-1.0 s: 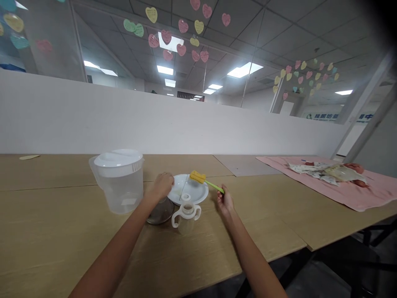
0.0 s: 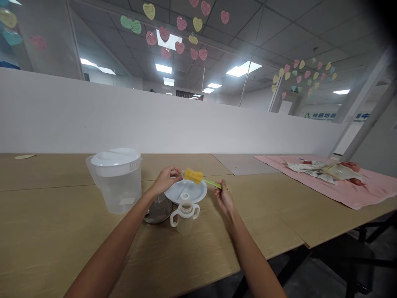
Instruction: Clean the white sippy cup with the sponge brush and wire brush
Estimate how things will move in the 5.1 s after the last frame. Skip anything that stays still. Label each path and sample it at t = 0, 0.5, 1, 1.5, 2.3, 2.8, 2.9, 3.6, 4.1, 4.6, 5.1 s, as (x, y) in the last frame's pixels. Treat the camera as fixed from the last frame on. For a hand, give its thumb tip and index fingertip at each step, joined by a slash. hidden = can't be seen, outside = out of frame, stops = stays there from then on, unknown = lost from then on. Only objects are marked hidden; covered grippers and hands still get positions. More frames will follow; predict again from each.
yellow sponge brush with green handle: (203, 180) (219, 174) (207, 186) (207, 185) (205, 189) (210, 187) (209, 186) (209, 184) (207, 184) (209, 183) (219, 181)
white two-handled sippy cup: (185, 216) (185, 216) (185, 216) (185, 216) (185, 216) (185, 216) (185, 216) (185, 216) (185, 216) (185, 217) (182, 177)
clear silicone nipple: (182, 174) (188, 176) (163, 195) (159, 208) (159, 208) (159, 208) (159, 208) (159, 208) hidden hidden hidden
white screw collar ring: (185, 196) (185, 196) (185, 196) (185, 196) (184, 194) (194, 182) (194, 184) (165, 185) (159, 206) stops
left hand: (183, 178)/(181, 175) (185, 179)/(185, 177) (159, 192)/(163, 192) (163, 201)/(163, 199) (188, 195)/(187, 185) (193, 189)/(196, 177) (193, 190)/(197, 177) (166, 189)/(170, 181) (164, 206)/(164, 200) (195, 224)/(196, 209) (192, 185)/(188, 172)
right hand: (226, 178)/(221, 182) (231, 179)/(228, 186) (226, 181)/(225, 188) (226, 180)/(222, 187) (223, 181)/(221, 188) (224, 179)/(223, 187) (224, 179)/(224, 188) (225, 180)/(223, 187) (224, 180)/(223, 189) (226, 180)/(224, 188) (233, 179)/(228, 187)

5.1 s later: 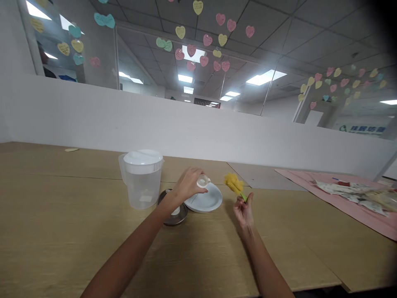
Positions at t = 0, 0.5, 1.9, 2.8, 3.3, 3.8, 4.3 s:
yellow sponge brush with green handle: (239, 191) (220, 191) (225, 202) stops
thin wire brush: (199, 193) (199, 193) (199, 193) (199, 193) (198, 193) (224, 142) (216, 147)
white two-handled sippy cup: (198, 182) (191, 183) (209, 214) (198, 220) stops
weighted straw with round disc: (168, 204) (168, 204) (168, 204) (168, 204) (169, 199) (194, 170) (201, 169)
left hand: (208, 192)/(205, 178) (200, 188)/(204, 178) (221, 221)/(224, 199) (172, 199)/(171, 199) (177, 187)/(177, 190) (194, 172)/(194, 171) (202, 173)/(202, 172)
right hand: (251, 191)/(245, 199) (236, 189)/(231, 194) (228, 204)/(226, 202) (211, 189)/(207, 189) (198, 188)/(196, 188) (208, 155)/(213, 148) (205, 160)/(205, 158)

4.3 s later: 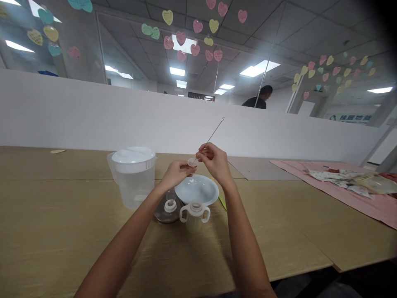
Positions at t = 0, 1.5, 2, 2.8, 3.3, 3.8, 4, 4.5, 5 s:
thin wire brush: (208, 140) (197, 154) (195, 158) (212, 156) (217, 153) (269, 153) (259, 150) (234, 152) (217, 156)
weighted straw with round disc: (192, 165) (191, 163) (191, 164) (198, 163) (199, 166) (195, 187) (192, 193) (197, 173) (196, 172)
left hand: (196, 169)/(196, 168) (197, 163)/(200, 165) (196, 165)/(199, 167) (203, 166)/(205, 164) (199, 170)/(200, 169) (193, 185)/(194, 188) (190, 193)/(191, 197) (200, 176)/(201, 180) (198, 173)/(199, 177)
right hand: (199, 155)/(199, 153) (194, 150)/(192, 159) (198, 149)/(192, 152) (235, 137)/(219, 149) (235, 138)/(222, 150) (302, 141)/(276, 150) (286, 137)/(263, 147) (256, 138)/(237, 151) (225, 142)/(218, 152)

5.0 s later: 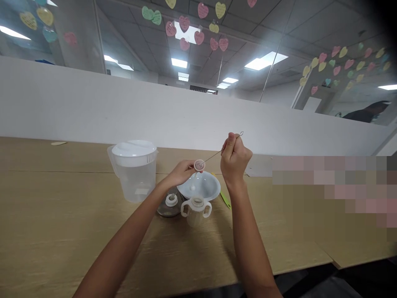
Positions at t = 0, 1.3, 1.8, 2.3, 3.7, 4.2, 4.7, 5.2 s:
thin wire brush: (221, 151) (242, 149) (234, 146) (225, 149) (232, 141) (229, 142) (251, 155) (239, 157)
weighted straw with round disc: (199, 167) (200, 164) (201, 163) hidden (195, 177) (197, 174) (198, 171) (198, 162)
right hand: (231, 136)/(222, 147) (261, 137)/(240, 148) (245, 133)/(235, 146) (233, 135)/(229, 148) (239, 134)/(228, 141) (237, 132)/(225, 143) (268, 144)/(242, 157) (247, 144)/(231, 157)

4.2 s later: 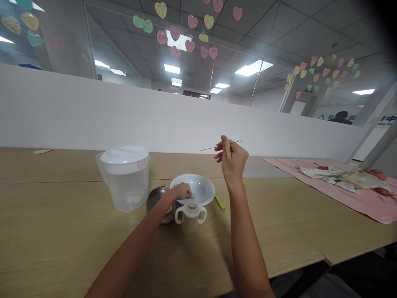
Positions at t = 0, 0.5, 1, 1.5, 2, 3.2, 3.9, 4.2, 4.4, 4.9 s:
thin wire brush: (220, 146) (241, 159) (230, 160) (237, 155) (240, 154) (217, 160) (222, 160) (222, 161) (223, 161) (224, 157)
weighted straw with round disc: (191, 179) (192, 176) (191, 166) (188, 183) (197, 184) (199, 176) (194, 164) (196, 166) (200, 170) (196, 166)
right hand: (227, 136)/(217, 147) (256, 147)/(233, 161) (237, 148)/(222, 161) (253, 141)/(235, 159) (257, 142)/(236, 156) (226, 142)/(219, 159) (234, 140)/(225, 159) (229, 137)/(225, 159) (230, 138)/(223, 157) (242, 140)/(225, 159)

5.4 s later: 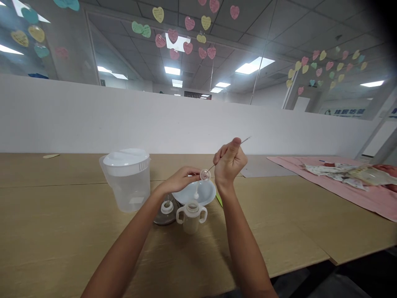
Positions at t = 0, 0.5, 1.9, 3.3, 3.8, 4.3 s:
thin wire brush: (225, 156) (227, 159) (232, 160) (205, 153) (237, 153) (212, 164)
weighted straw with round disc: (203, 176) (204, 178) (202, 175) (197, 163) (194, 177) (193, 193)
left hand: (205, 177)/(209, 180) (205, 178)/(209, 181) (203, 176)/(208, 178) (198, 165)/(197, 171) (193, 177)/(195, 181) (191, 190)/(193, 192)
right hand: (239, 140)/(224, 159) (241, 147)/(224, 162) (246, 149)/(226, 161) (207, 149)/(204, 151) (240, 143)/(238, 145) (211, 159)/(211, 161)

